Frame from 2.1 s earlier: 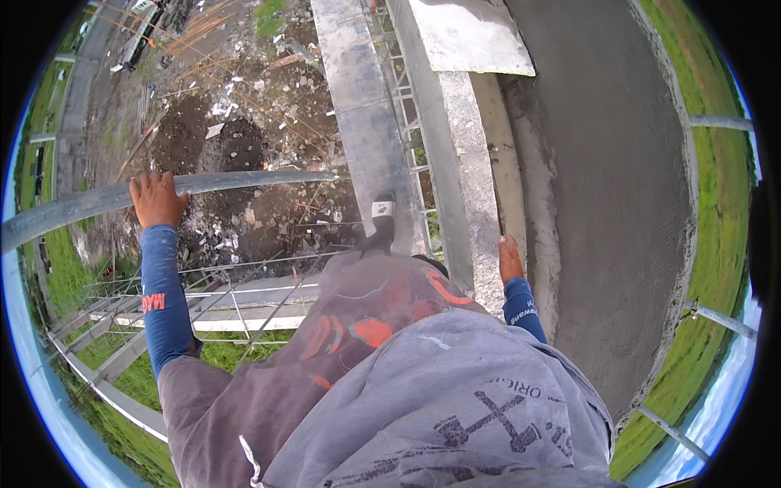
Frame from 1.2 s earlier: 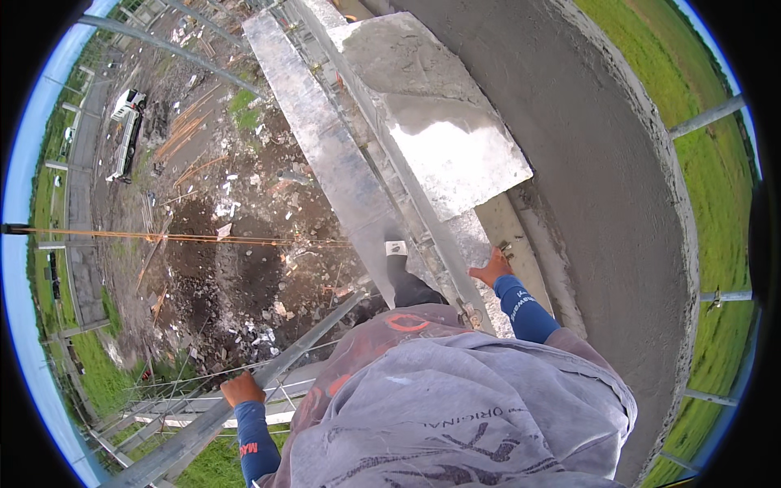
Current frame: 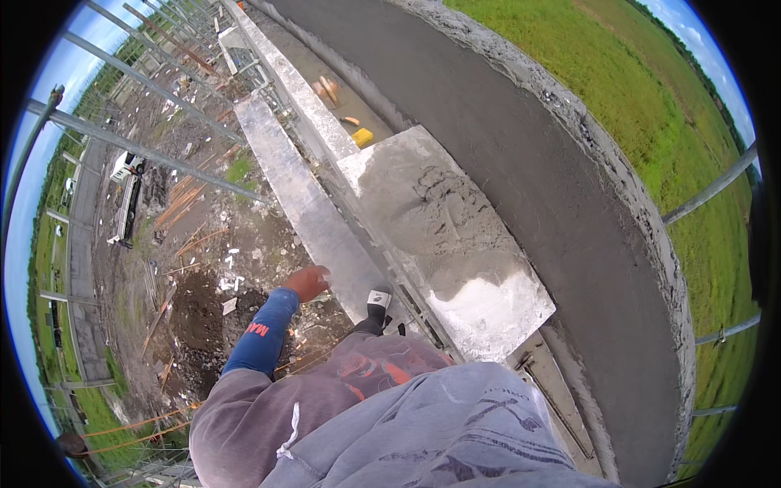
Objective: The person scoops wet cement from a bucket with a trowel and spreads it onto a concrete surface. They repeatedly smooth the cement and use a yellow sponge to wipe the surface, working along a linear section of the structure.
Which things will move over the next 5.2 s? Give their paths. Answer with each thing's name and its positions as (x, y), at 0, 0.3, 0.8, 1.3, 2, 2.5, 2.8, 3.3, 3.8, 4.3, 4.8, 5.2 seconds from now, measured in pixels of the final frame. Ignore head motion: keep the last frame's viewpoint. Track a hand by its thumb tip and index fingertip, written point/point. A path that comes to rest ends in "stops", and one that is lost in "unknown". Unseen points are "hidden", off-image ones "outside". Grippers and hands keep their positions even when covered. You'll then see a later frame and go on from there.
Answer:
flat mortar board with wet cement: (445, 242) (445, 242) (445, 242) (445, 242) (445, 242) (445, 242) (445, 242) (445, 242) (445, 242) (437, 253) (435, 251) (429, 256)
left hand: (329, 286)/(326, 274) (302, 280)/(299, 270) (317, 218)/(319, 212) (302, 227)/(415, 202) (439, 260)/(460, 233) (504, 196)/(542, 156) (452, 138)/(487, 101) (415, 38)/(439, 35) (354, 157)/(354, 145) (383, 132)/(376, 140) (379, 129)/(370, 132) (384, 132)/(375, 135)
right hand: (503, 396)/(522, 385) (497, 364)/(513, 360) (473, 302)/(484, 296) (499, 326)/(507, 321) (501, 380)/(507, 379) (507, 372)/(516, 370) (496, 371)/(507, 373) (491, 357)/(504, 362) (515, 347)/(512, 354) (518, 345)/(511, 354) (525, 342)/(515, 354) (520, 351)/(508, 363)

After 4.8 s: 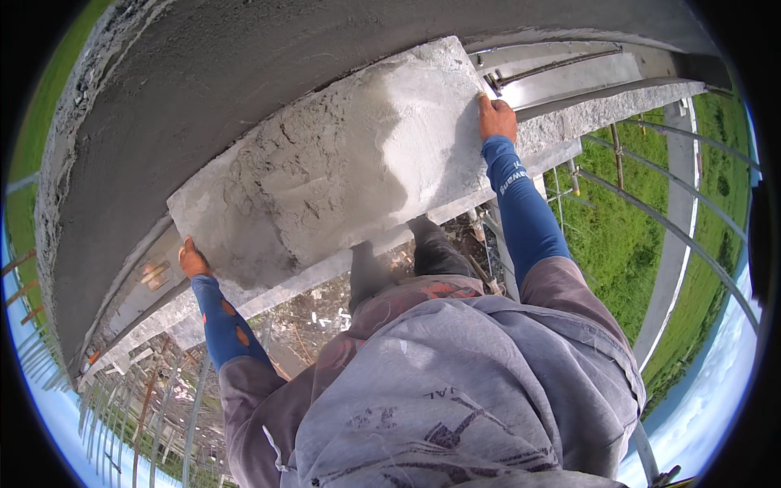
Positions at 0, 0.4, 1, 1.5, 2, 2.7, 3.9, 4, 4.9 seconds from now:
flat mortar board with wet cement: (332, 165) (331, 173) (330, 175) (333, 178) (323, 176) (286, 223) (230, 245) stops
bucket holding nails and a plastic bag: hidden (282, 111) (282, 111) (282, 111) (282, 111) (282, 111) (282, 111) (282, 111) (302, 129)
left hand: (186, 236)/(191, 242) (190, 230)/(193, 236) (191, 233)/(201, 239) (197, 232)/(200, 241) (193, 229)/(203, 246) (172, 287)/(184, 297) (284, 288)/(298, 276) (282, 284)/(298, 273) (275, 282)/(288, 266)
right hand: (482, 94)/(490, 105) (490, 103)/(497, 117) (495, 98)/(502, 116) (498, 109)/(503, 131) (499, 103)/(505, 121) (419, 133)/(433, 158) (302, 192)/(319, 201) (302, 193)/(320, 200) (328, 138)/(338, 137)

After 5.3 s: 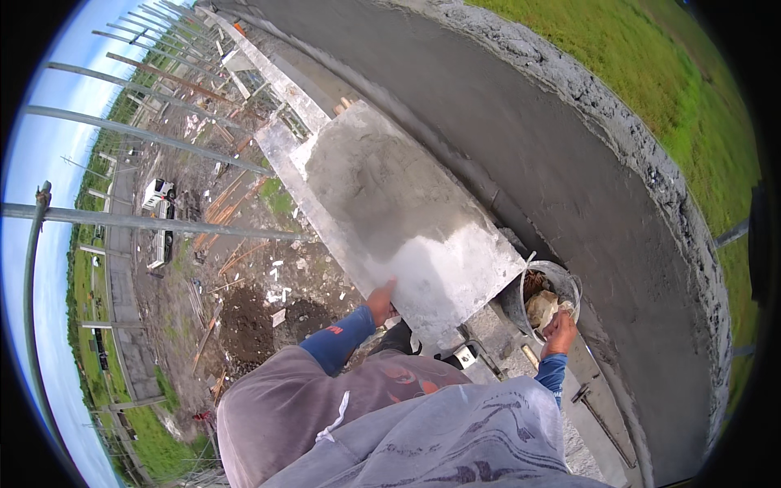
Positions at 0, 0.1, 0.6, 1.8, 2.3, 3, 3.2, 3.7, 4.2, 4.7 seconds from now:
flat mortar board with wet cement: (400, 220) (400, 218) (405, 225) (425, 233) stops
bucket holding nails and a plastic bag: (544, 301) (546, 304) (573, 331) (496, 260) (502, 260) (495, 250) (494, 249) (488, 248) stops
hollow concrete block: (511, 242) (511, 242) (511, 242) (511, 242) (511, 242) (506, 279) stops
left hand: (393, 276)/(403, 284) (394, 276)/(403, 284) (391, 279)/(400, 282) (411, 207)/(433, 208) (423, 225)/(431, 233) (414, 231)/(417, 235) (410, 226)/(414, 230) (409, 210)/(412, 214) (407, 208)/(412, 209) (410, 205)/(414, 205)
right hand: (565, 309)/(561, 326) (570, 310)/(565, 328) (588, 335)/(580, 357) (406, 239)/(407, 239) (531, 321)/(539, 319) (547, 308)/(539, 327) (545, 309)/(537, 328) (547, 308)/(544, 323) (571, 309)/(563, 320) (552, 310)/(550, 314)

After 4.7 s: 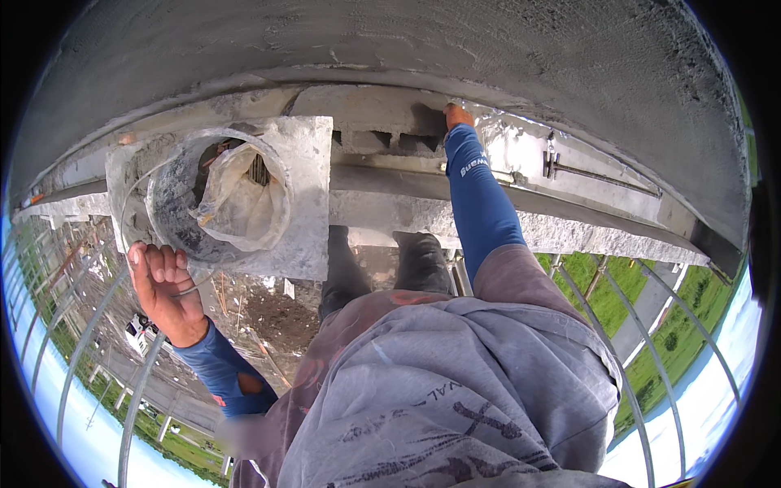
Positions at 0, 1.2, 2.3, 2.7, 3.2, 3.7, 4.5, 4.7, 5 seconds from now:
bucket holding nails and a plastic bag: (220, 196) (223, 197) (219, 205) (190, 230) (168, 232) (164, 236) (59, 250) (74, 215) (90, 210)
hollow concrete block: (372, 121) (365, 104) (455, 142) (420, 185) (450, 188) (437, 198) (429, 198) (424, 196) (403, 195)
left hand: (137, 256)/(142, 246) (140, 258)/(143, 253) (137, 241)/(151, 230) (158, 232)/(171, 223) (159, 227)/(177, 222) (146, 232)/(164, 239) unknown
right hand: (442, 107)/(446, 110) (361, 115)/(361, 110) (477, 197)/(490, 171) (454, 234)/(466, 207) (478, 236)/(487, 200) (455, 243)/(472, 220) (461, 244)/(484, 225) (462, 245)/(480, 222) (453, 254)/(474, 223)

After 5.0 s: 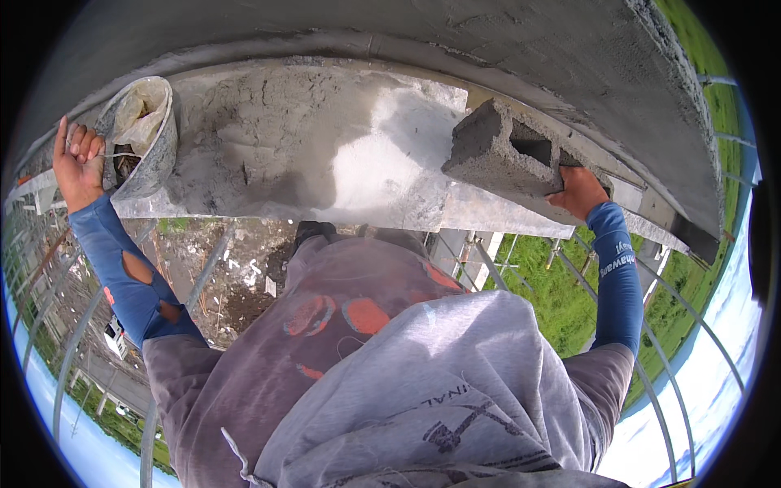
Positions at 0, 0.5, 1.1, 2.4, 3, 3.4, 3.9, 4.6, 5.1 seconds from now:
bucket holding nails and a plastic bag: (137, 138) (137, 144) (136, 145) (80, 176) (83, 175) (80, 166) (81, 166) (78, 177) (71, 175)
hollow concrete block: (519, 156) (463, 140) (456, 132) (493, 154) (489, 142) (492, 144) (489, 151) (482, 150) (467, 142)
left hand: (68, 122)/(70, 139) (62, 143)/(69, 153) (68, 145)/(74, 149) (39, 179)/(44, 179) (54, 182)/(54, 186) (41, 193)/(43, 191) (47, 192)/(48, 191) (48, 206)/(48, 220) (186, 170)/(162, 132)
right hand: (550, 201)/(560, 182) (491, 176)/(509, 156) (472, 184)/(495, 170) (501, 195)/(512, 178) (501, 188)/(510, 166) (505, 191)/(517, 167) (502, 193)/(513, 172) (494, 193)/(508, 174) (477, 192)/(499, 183)

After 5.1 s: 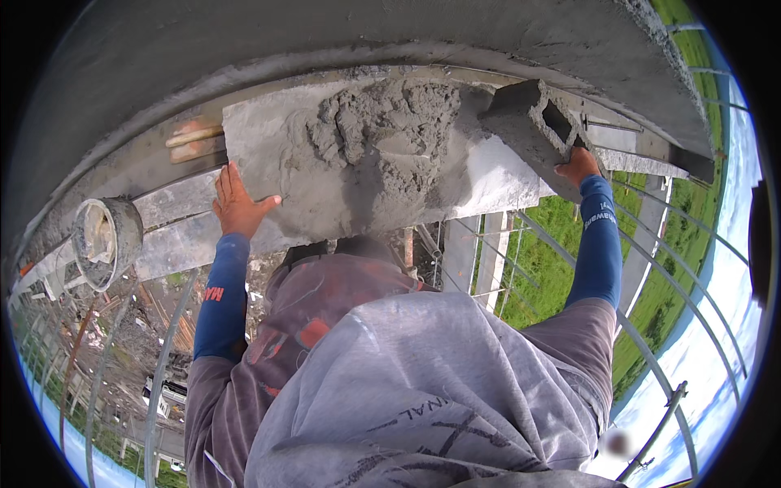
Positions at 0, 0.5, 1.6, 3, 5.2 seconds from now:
bucket holding nails and a plastic bag: (106, 242) (106, 242) (106, 242) (78, 249) (54, 265)
hollow concrete block: (541, 132) (520, 129) (237, 127) (269, 124) (214, 134)
left hand: (273, 199)/(231, 162) (279, 197)/(235, 161) (285, 226)/(280, 231) (40, 284)/(47, 278) (300, 243)/(298, 250)
right hand: (558, 169)/(569, 159) (545, 162)/(561, 148) (261, 143)/(260, 114) (293, 149)/(290, 128) (230, 158)/(234, 127)

